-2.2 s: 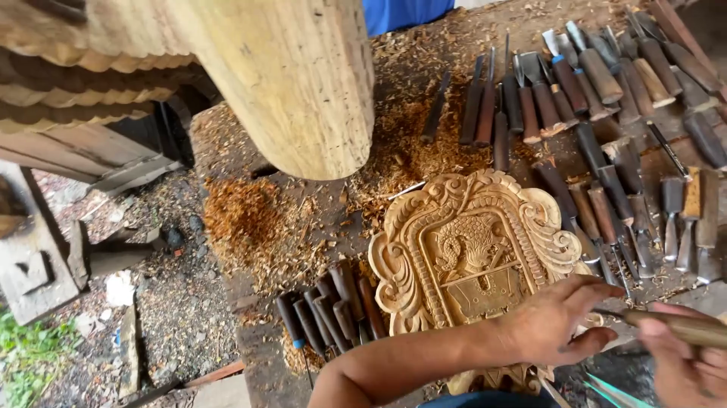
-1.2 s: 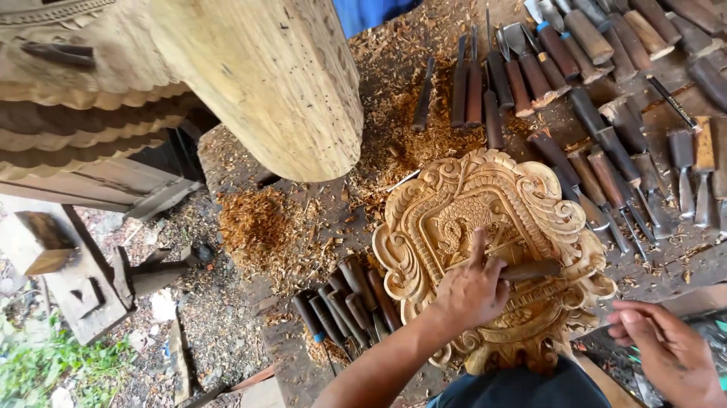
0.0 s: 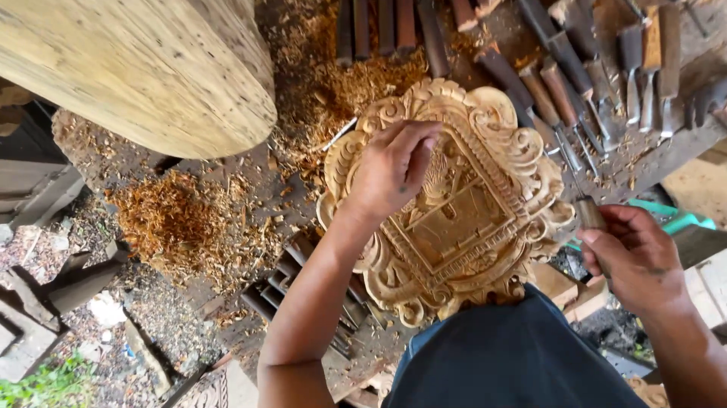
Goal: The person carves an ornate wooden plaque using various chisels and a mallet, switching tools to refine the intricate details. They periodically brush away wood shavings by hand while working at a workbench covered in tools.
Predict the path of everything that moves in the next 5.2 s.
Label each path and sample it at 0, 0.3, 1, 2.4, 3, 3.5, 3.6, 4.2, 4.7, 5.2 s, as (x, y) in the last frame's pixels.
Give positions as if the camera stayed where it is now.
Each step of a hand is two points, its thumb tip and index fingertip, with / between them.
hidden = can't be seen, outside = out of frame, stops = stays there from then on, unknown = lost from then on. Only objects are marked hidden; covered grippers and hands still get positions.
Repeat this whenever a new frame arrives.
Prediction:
flat chisel with olive-brown wooden handle: (583, 206) (571, 213) (542, 172) (550, 146) (548, 146) (548, 151) (548, 151) (556, 151) (555, 125) (543, 147)
left hand: (429, 140)/(439, 127) (400, 164)/(410, 153) (546, 199)/(558, 148) (555, 161)/(553, 131) (550, 162)/(550, 133) (547, 167)/(546, 141) (548, 167)/(547, 140) (553, 166)/(555, 135) (545, 141)/(549, 118) (546, 163)/(551, 131)
right hand: (592, 234)/(595, 217) (584, 232)/(572, 218) (572, 189)/(560, 173) (664, 134)/(644, 134) (655, 153)/(648, 152) (677, 173)/(661, 170) (675, 179)/(661, 176) (666, 139)/(655, 130) (654, 125)/(644, 111) (640, 151)/(622, 140)

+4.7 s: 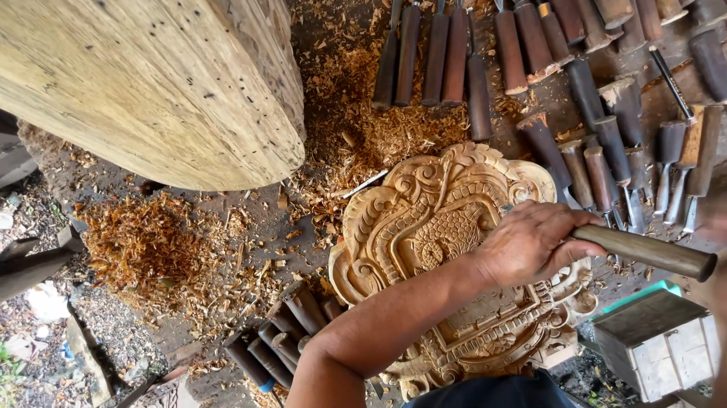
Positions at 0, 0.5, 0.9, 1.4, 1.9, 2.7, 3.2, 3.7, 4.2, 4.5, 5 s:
flat chisel with olive-brown wooden handle: (604, 237) (586, 255) (606, 296) (689, 255) (508, 127) (479, 121) (475, 127) (488, 126) (489, 126) stops
left hand: (594, 255)/(595, 223) (588, 275)/(596, 240) (597, 304)/(606, 273) (411, 243)/(410, 230) (362, 230)/(354, 219) (361, 230)/(351, 219) stops
right hand: (690, 241)/(683, 225) (673, 265)/(658, 252) (717, 326)/(648, 292) (720, 243)/(694, 229) (522, 94)/(509, 92) (491, 85)/(473, 64) (477, 114)/(459, 73) (498, 101)/(491, 66) (502, 101)/(494, 65) (507, 109)/(501, 68) (505, 119)/(501, 75)

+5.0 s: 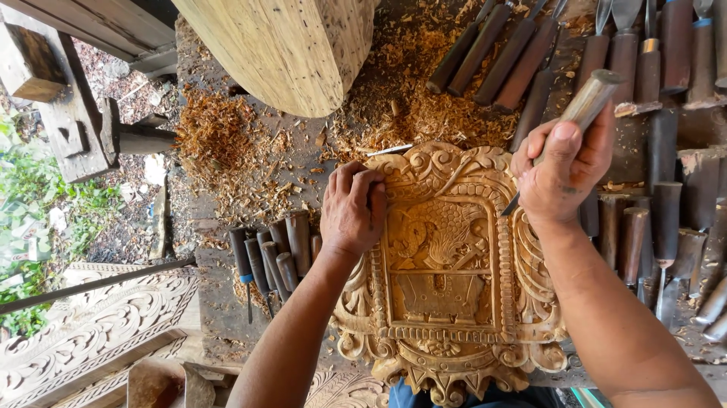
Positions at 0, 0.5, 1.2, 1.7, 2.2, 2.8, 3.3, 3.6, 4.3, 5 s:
flat chisel with olive-brown wooden handle: (554, 143) (586, 169) (564, 151) (555, 157) (549, 133) (545, 167) (613, 186) (625, 235) (541, 333) (508, 321)
left hand: (379, 185)/(377, 174) (378, 180)/(375, 165) (380, 185)/(379, 174) (378, 185)/(377, 174) (376, 184)/(374, 172) (378, 183)/(377, 171) (377, 185)/(374, 172) (376, 187)/(373, 176) (544, 355)/(580, 342) (520, 317)/(547, 315)
right hand: (568, 132)/(596, 88) (606, 158)/(611, 119) (589, 137)/(609, 103) (562, 156)/(585, 110) (558, 116)/(577, 70) (553, 165)/(574, 110) (651, 168)/(627, 143) (647, 224)/(645, 204) (543, 377)/(556, 351) (506, 343)/(522, 310)

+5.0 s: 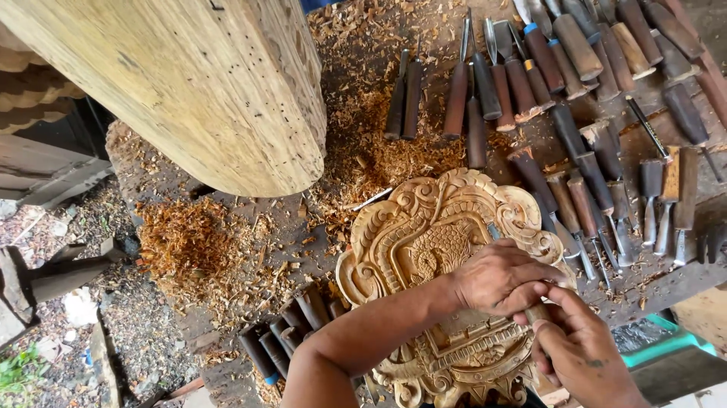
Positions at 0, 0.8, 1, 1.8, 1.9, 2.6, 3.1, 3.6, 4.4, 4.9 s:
flat chisel with olive-brown wooden handle: (529, 301) (503, 362) (489, 371) (556, 283) (563, 289) (573, 276) (581, 251) (575, 254) (571, 240) (610, 280)
left hand: (541, 293)/(554, 283) (510, 330)/(516, 327) (480, 345)/(486, 331) (585, 288)/(586, 258) (581, 295)/(586, 260) (577, 292)/(585, 252) (585, 272)/(587, 239) (579, 274)/(586, 248) (572, 260)/(579, 236) (609, 297)/(602, 269)
right hand: (536, 320)/(530, 289) (596, 355)/(581, 331) (624, 333)/(603, 314) (576, 295)/(564, 286) (582, 294)/(563, 279) (622, 307)/(598, 289) (682, 255)/(669, 237) (673, 264)/(669, 254) (647, 247)/(644, 219) (687, 270)/(642, 228)

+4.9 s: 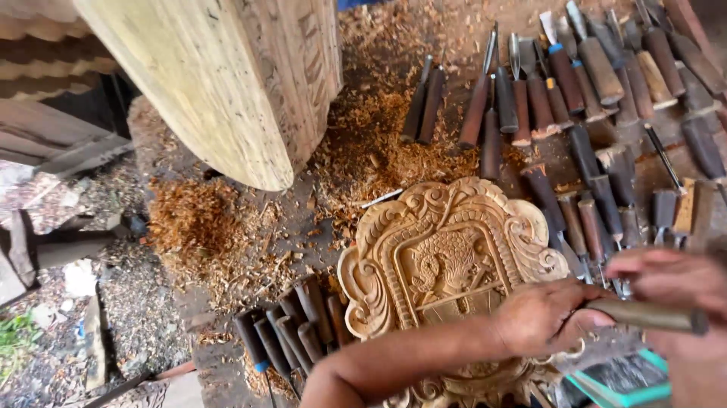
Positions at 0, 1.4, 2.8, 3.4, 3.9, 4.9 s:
flat chisel with olive-brown wooden handle: (608, 308) (497, 149) (510, 165) (509, 164) (508, 166) (608, 232)
left hand: (605, 325)/(601, 296) (491, 118)/(497, 103) (500, 144)/(513, 127) (498, 139)/(510, 127) (498, 147)/(506, 136) (491, 117)/(497, 126)
right hand: (691, 308)/(649, 259) (508, 136)/(499, 113) (523, 168)/(521, 132) (526, 157)/(516, 129) (520, 166)/(509, 136) (624, 236)/(617, 227)

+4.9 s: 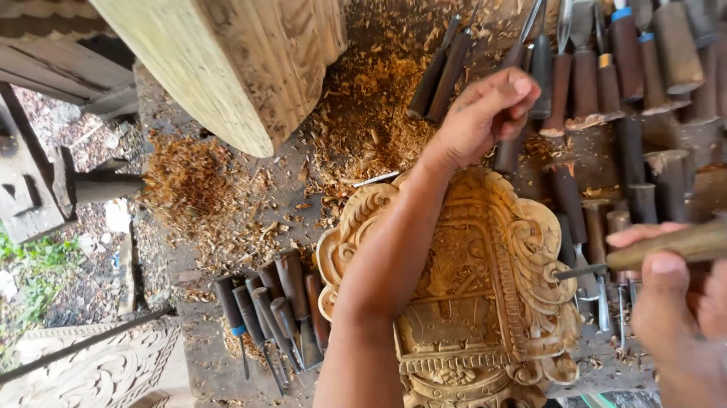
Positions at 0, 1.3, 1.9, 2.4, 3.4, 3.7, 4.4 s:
flat chisel with olive-brown wooden handle: (642, 255) (517, 327) (510, 330) (503, 318) (507, 326) (503, 326) (504, 317)
left hand: (527, 90)/(534, 103) (549, 332)/(522, 322) (539, 319)/(529, 321) (540, 308)/(540, 313) (543, 318)/(536, 320) (540, 312)/(530, 319) (529, 297)/(517, 310)
right hand: (661, 264)/(657, 252) (513, 356)/(519, 331) (520, 391)/(524, 382) (511, 345)/(523, 334) (502, 360)/(522, 328) (496, 355)/(515, 329) (499, 353)/(518, 324)

